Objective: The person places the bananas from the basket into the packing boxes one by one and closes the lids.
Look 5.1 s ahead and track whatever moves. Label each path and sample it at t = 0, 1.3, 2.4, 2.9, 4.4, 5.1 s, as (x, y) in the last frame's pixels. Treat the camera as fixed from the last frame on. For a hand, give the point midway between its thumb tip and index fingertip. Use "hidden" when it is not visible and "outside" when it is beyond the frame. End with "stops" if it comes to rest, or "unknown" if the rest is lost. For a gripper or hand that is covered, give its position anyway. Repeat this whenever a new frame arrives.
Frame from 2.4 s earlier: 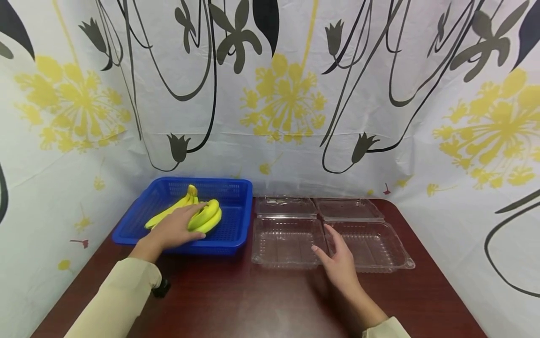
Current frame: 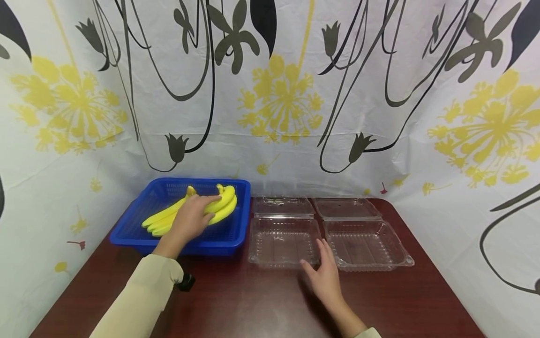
yellow banana bunch: (219, 207) (268, 206) (297, 232) (297, 239) (287, 246) (284, 248)
left hand: (223, 206) (265, 211) (294, 234) (292, 241) (271, 240) (260, 242)
right hand: (315, 250) (319, 248) (318, 248) (318, 248) (323, 239) (321, 216)

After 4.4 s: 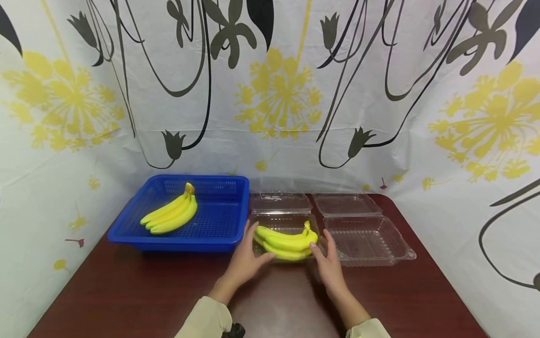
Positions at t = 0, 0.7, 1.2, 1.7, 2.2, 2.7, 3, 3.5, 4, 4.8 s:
yellow banana bunch: (286, 243) (283, 245) (285, 247) (285, 248) (287, 254) (288, 254) (288, 256) (288, 254) (288, 250) (288, 247)
left hand: (271, 237) (259, 239) (261, 241) (262, 242) (263, 247) (263, 247) (263, 250) (263, 248) stops
right hand: (323, 236) (320, 213) (322, 202) (326, 204) (331, 211) (333, 210) (334, 212) (330, 209) (334, 212) (326, 236)

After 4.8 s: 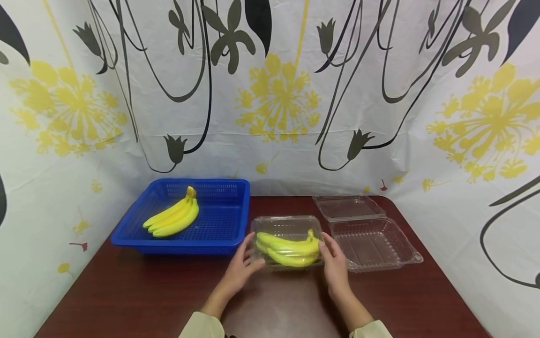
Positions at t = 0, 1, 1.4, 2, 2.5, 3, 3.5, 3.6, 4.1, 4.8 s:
yellow banana bunch: (289, 249) (288, 242) (288, 241) (288, 241) (288, 240) (289, 237) (287, 229) (287, 226) stops
clear plastic clamshell box: (287, 242) (286, 236) (286, 235) (287, 235) (287, 235) (287, 232) (285, 224) (286, 222) stops
left hand: (263, 246) (262, 241) (263, 241) (262, 240) (262, 241) (262, 237) (262, 231) (262, 232) (272, 237) (278, 232)
right hand: (326, 237) (323, 234) (327, 235) (328, 238) (328, 236) (329, 232) (325, 229) (324, 228) (317, 227) (318, 229)

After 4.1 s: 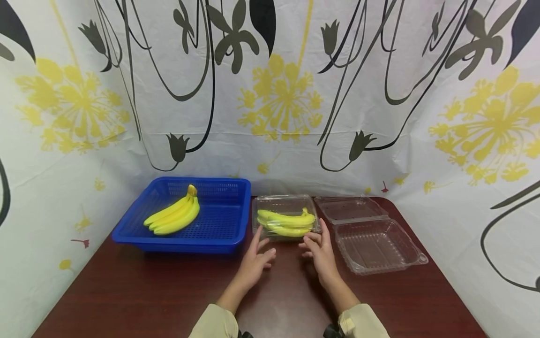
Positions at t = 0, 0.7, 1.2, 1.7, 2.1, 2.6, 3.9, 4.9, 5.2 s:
clear plastic clamshell box: (373, 239) (373, 239) (373, 239) (373, 239) (373, 239) (373, 239) (362, 241) (355, 242) (355, 242)
left hand: (272, 237) (279, 232) (259, 231) (213, 214) (196, 208) (186, 208) (175, 219) (176, 224) (176, 219)
right hand: (318, 228) (319, 230) (339, 234) (370, 228) (384, 223) (391, 219) (397, 239) stops

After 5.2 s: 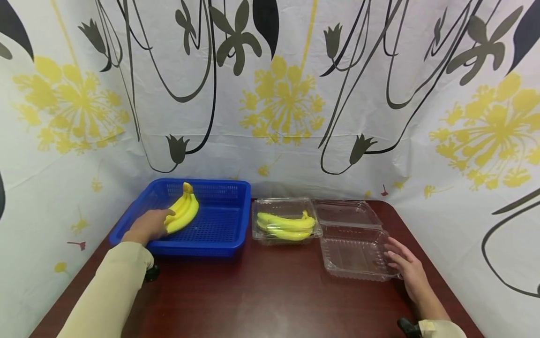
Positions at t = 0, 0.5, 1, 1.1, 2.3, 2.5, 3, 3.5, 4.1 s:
yellow banana bunch: (182, 212) (183, 213) (185, 211) (186, 212) (190, 200) (193, 198) (210, 190) (231, 195) (248, 204)
left hand: (175, 222) (178, 226) (175, 220) (175, 219) (177, 210) (180, 207) (194, 201) (215, 206) (231, 213)

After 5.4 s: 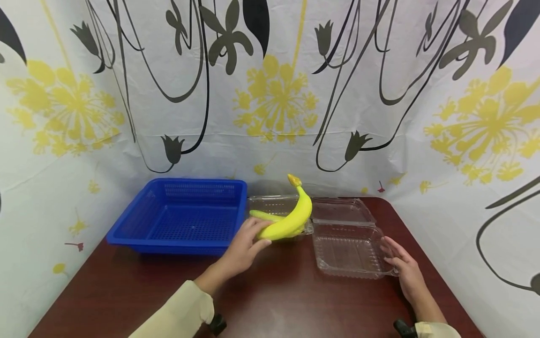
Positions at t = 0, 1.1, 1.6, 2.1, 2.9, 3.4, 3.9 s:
yellow banana bunch: (291, 220) (328, 232) (338, 230) (345, 238) (351, 257) stops
left hand: (277, 231) (314, 237) (323, 235) (332, 242) (338, 247) (331, 244) (323, 246)

